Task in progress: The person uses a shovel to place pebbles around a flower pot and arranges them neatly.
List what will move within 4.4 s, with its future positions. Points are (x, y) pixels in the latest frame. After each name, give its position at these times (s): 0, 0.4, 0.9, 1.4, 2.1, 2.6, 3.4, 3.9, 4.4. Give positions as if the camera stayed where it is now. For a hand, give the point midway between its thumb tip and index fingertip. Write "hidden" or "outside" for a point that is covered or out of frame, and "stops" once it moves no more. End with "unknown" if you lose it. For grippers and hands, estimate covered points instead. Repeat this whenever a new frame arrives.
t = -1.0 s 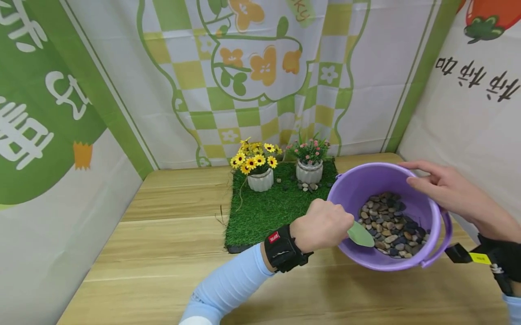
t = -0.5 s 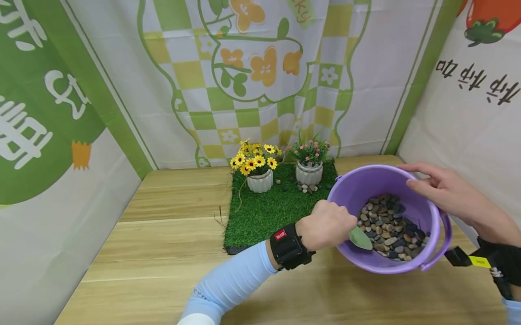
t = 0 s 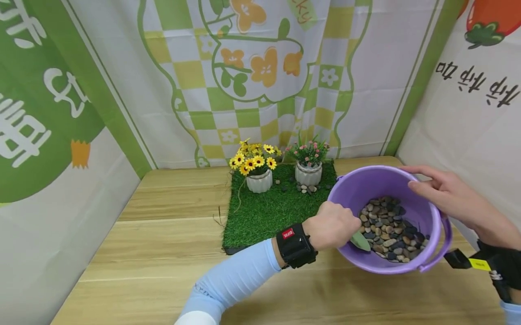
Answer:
light green plastic shovel: (358, 240) (361, 240) (361, 240) (376, 239) (387, 231) (394, 226) (405, 219) (398, 216) (379, 207)
purple plastic bucket: (387, 219) (389, 218) (390, 218) (392, 216) (392, 218) (391, 217) (392, 216) stops
small heap of mixed pebbles: hidden hidden hidden hidden hidden (406, 224) (420, 216) (413, 213) (394, 204)
left hand: (338, 231) (343, 230) (344, 229) (357, 233) (367, 227) (371, 224) (381, 223) (372, 220) (353, 211)
right hand: (393, 177) (397, 175) (397, 176) (403, 176) (404, 177) (400, 177) (401, 177) (403, 177) (407, 176)

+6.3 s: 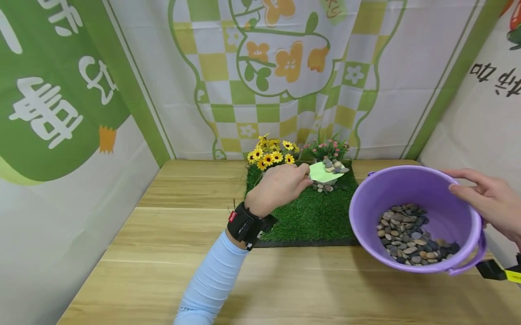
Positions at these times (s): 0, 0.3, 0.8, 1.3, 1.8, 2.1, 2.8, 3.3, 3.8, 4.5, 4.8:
light green plastic shovel: (322, 173) (314, 173) (303, 178) (297, 182) (291, 188) (289, 189) (283, 193) (274, 195) (270, 196) (271, 193) (278, 189)
small heap of mixed pebbles: (335, 167) (325, 167) (312, 172) (304, 177) (298, 183) stops
left hand: (300, 181) (293, 182) (285, 185) (283, 181) (277, 191) (273, 195) (267, 198) (259, 201) (254, 201) (255, 199) (260, 197)

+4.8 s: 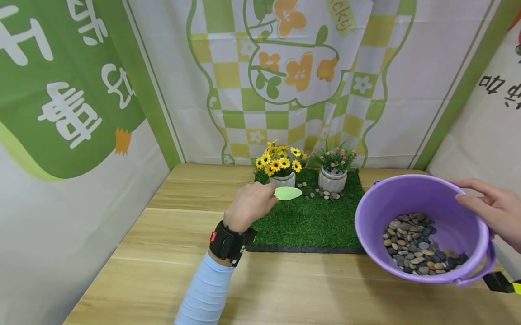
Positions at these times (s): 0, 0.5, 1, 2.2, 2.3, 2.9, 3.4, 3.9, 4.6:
light green plastic shovel: (286, 193) (311, 189) (348, 210) (385, 236) (385, 235) (387, 236) (393, 240) (397, 246) (402, 245)
left hand: (267, 200) (286, 198) (319, 213) (353, 236) (354, 234) (359, 232) (364, 234) (369, 240) (375, 239)

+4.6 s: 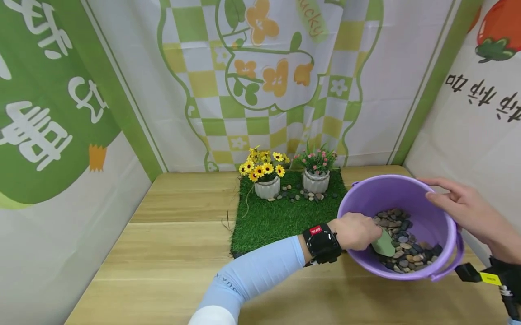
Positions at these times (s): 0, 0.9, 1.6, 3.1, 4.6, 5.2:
light green plastic shovel: (383, 243) (385, 239) (403, 238) (418, 236) (391, 216) (379, 214)
gray and tan pebble pair: hidden hidden hidden (431, 237) (401, 213) (388, 212)
left hand: (358, 239) (362, 236) (379, 236) (391, 239) (361, 221) (349, 220)

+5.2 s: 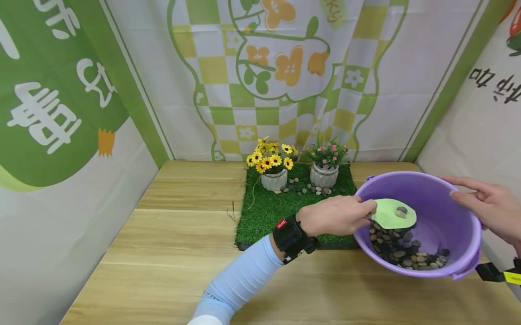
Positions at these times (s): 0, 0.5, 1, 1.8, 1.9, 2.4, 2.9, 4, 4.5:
light green plastic shovel: (391, 214) (373, 206) (343, 194) (294, 186) (289, 187) (271, 193) (266, 196) (247, 189) (240, 183)
gray and tan pebble pair: (401, 212) (382, 203) (351, 190) (299, 180) (294, 182) (276, 189) (269, 192) (264, 191) (264, 191)
left hand: (358, 218) (342, 214) (317, 202) (277, 193) (271, 194) (255, 198) (250, 199) (232, 194) (225, 193)

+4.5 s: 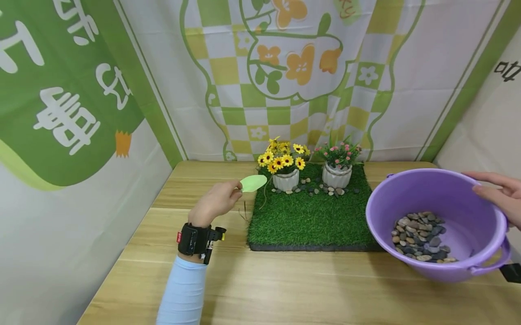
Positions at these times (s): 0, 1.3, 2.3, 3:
light green plastic shovel: (252, 183) (224, 169) (218, 179) (220, 187)
left hand: (237, 193) (215, 180) (210, 191) (213, 197)
right hand: (456, 179) (463, 181) (466, 183) (469, 184)

